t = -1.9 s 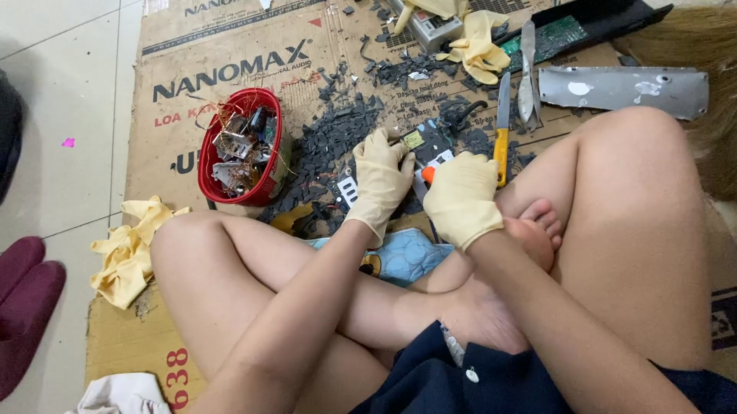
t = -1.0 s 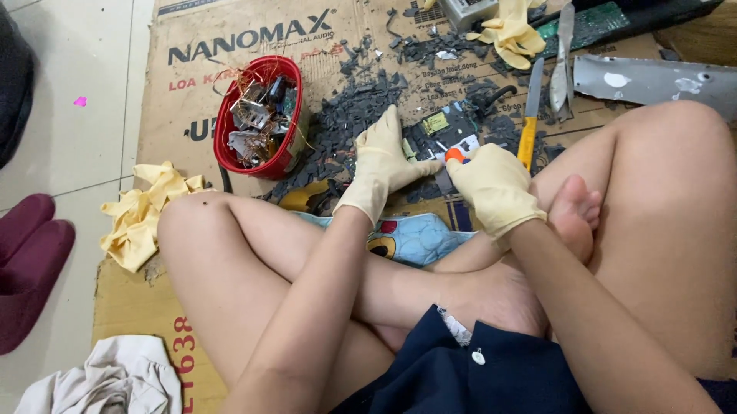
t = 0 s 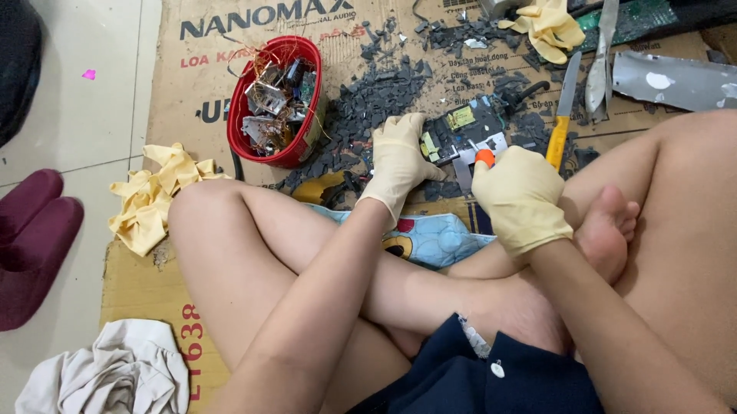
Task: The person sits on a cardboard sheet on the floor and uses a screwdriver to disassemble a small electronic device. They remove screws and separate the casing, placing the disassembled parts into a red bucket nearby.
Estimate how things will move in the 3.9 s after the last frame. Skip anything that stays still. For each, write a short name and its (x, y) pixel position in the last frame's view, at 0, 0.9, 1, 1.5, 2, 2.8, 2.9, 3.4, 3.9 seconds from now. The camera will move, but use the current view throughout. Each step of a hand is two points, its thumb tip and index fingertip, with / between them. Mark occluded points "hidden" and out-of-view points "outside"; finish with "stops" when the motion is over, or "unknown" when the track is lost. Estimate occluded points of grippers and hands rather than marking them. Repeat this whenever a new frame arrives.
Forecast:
orange and blue screwdriver: (485, 159) (481, 155) (484, 156) (484, 157) (485, 153) (491, 145) (490, 144) (483, 148) (483, 149)
left hand: (437, 181)/(425, 128) (439, 175)/(425, 123) (439, 176)/(423, 123) (440, 174)/(422, 122) (464, 155)/(427, 111) (470, 141)/(459, 132) (470, 141)/(458, 134) (433, 139)/(408, 107) (424, 105)/(416, 123)
right hand: (484, 164)/(494, 178) (480, 160)/(485, 175) (483, 159)/(486, 171) (478, 161)/(486, 173) (478, 158)/(488, 171) (487, 150)/(494, 165) (485, 149)/(492, 164) (478, 153)/(474, 172) (482, 146)/(501, 163)

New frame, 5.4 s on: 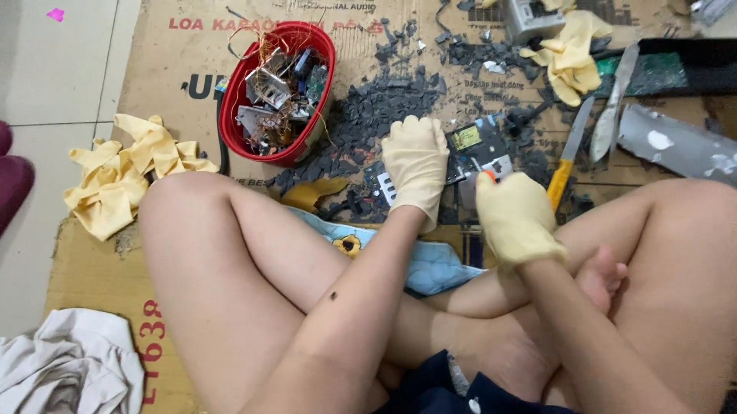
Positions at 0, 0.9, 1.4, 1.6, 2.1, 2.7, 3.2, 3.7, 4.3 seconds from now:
orange and blue screwdriver: (488, 176) (483, 175) (483, 184) (487, 181) (478, 170) (543, 203) (511, 201) (477, 201) (474, 201)
opened electronic device with circuit board: (447, 158) (449, 151) (450, 154) (451, 156) (452, 166) (452, 194) stops
left hand: (439, 124)/(431, 140) (439, 115)/(431, 132) (436, 118)/(428, 137) (437, 121)/(431, 139) (474, 156)/(485, 140) (400, 149)/(364, 81) (492, 245)/(483, 198) (463, 225)/(461, 214) (458, 219)/(454, 208)
right hand: (483, 179)/(489, 203) (474, 173)/(487, 201) (473, 184)/(483, 212) (478, 178)/(484, 207) (487, 169)/(480, 190) (579, 182)/(533, 227) (553, 176)/(488, 216) (511, 177)/(468, 214) (504, 177)/(464, 215)

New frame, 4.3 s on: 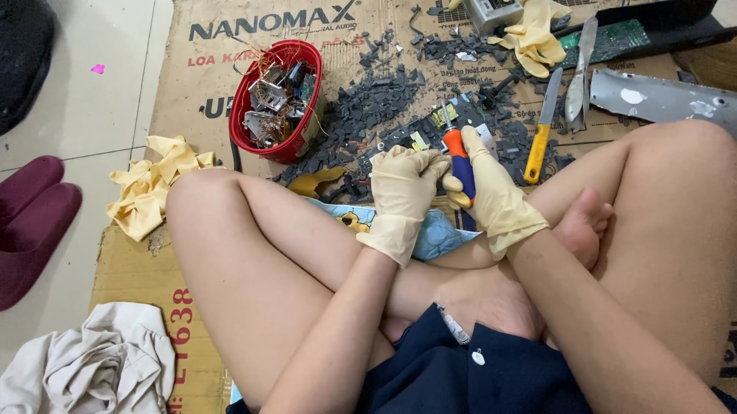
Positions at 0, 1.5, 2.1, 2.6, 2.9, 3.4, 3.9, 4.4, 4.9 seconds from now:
orange and blue screwdriver: (455, 146) (500, 148) (493, 130) (495, 113) (496, 126) (503, 139) (495, 144) (504, 143) (503, 146)
opened electronic device with circuit board: (428, 137) (435, 137) (429, 132) (432, 123) (436, 122) (433, 125) (433, 133) (437, 129) (431, 137)
left hand: (445, 166)/(440, 158) (443, 155)/(428, 115) (460, 159)/(427, 112) (466, 155)/(430, 112) (467, 153)/(432, 110) (464, 152)/(430, 109) (460, 161)/(430, 116) (475, 142)/(436, 105) (475, 137)/(455, 126)
right hand: (477, 119)/(450, 162) (505, 142)/(512, 157) (495, 126)/(498, 141) (492, 112)/(503, 132) (495, 123)/(503, 143) (500, 135)/(526, 166) (492, 127)/(523, 152) (510, 125)/(528, 160) (513, 126)/(529, 160)

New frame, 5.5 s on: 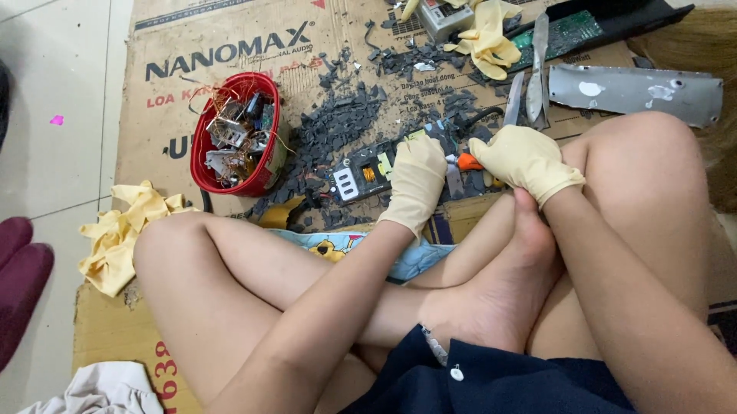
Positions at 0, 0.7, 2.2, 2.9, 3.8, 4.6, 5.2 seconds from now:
orange and blue screwdriver: (469, 161) (466, 161) (461, 159) (459, 161) (457, 162) (469, 153) (461, 148)
left hand: (432, 150)/(429, 149) (431, 148)/(427, 147) (381, 135)/(387, 139) (374, 148)/(382, 141) (406, 146)/(370, 114) (389, 134)/(382, 144) (389, 130)/(381, 141)
right hand: (474, 141)/(492, 174) (475, 139)/(497, 160) (467, 142)/(479, 184) (465, 144)/(478, 185) (466, 145)/(479, 187) (480, 131)/(508, 154) (476, 135)/(486, 137)

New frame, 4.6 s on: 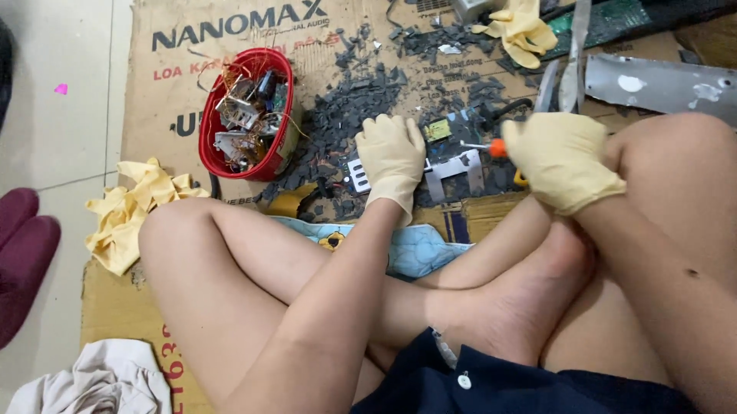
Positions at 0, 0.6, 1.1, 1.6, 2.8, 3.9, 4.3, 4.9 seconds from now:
orange and blue screwdriver: (497, 148) (490, 142) (481, 133) (484, 133) (492, 129) (487, 135) (501, 139) (502, 141)
right hand: (513, 125)/(541, 152) (508, 128)/(518, 132) (498, 131)/(523, 147) (484, 110)/(521, 132) (495, 103)/(533, 122) (504, 121)/(492, 104) (504, 116)/(534, 144) (497, 115)/(527, 143)

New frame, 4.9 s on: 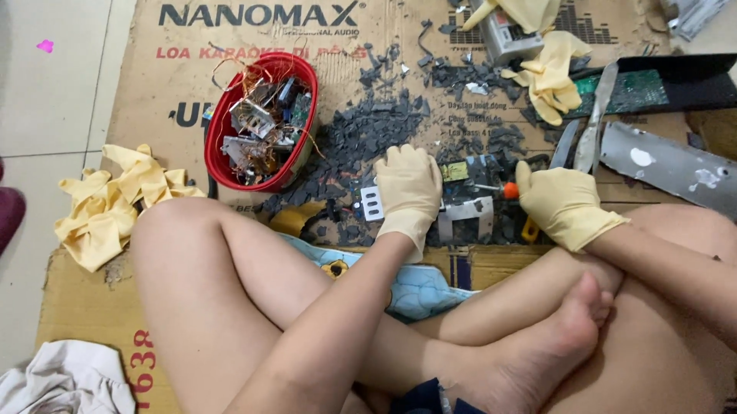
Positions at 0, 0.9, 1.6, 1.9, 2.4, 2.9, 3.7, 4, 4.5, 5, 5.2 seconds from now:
orange and blue screwdriver: (511, 191) (500, 184) (497, 187) (514, 167) (501, 172) (503, 172) (503, 173) (501, 174) (504, 167) stops
left hand: (430, 161)/(421, 167) (484, 175)/(423, 170) (465, 179)/(431, 167) (466, 187)/(440, 179) (463, 183)/(438, 175) (461, 182)/(448, 169) (470, 186)/(454, 179) (472, 179)/(452, 177) (429, 160)/(431, 160) (367, 157)/(380, 166) (366, 157)/(378, 171)
right hand: (512, 166)/(533, 196) (505, 163)/(524, 186) (515, 155)/(521, 184) (533, 150)/(530, 192) (522, 148)/(525, 186) (520, 148)/(524, 188) (521, 145)/(523, 187) (520, 147)/(523, 186) (524, 149)/(524, 166) (539, 156)/(536, 157) (532, 157)/(539, 165)

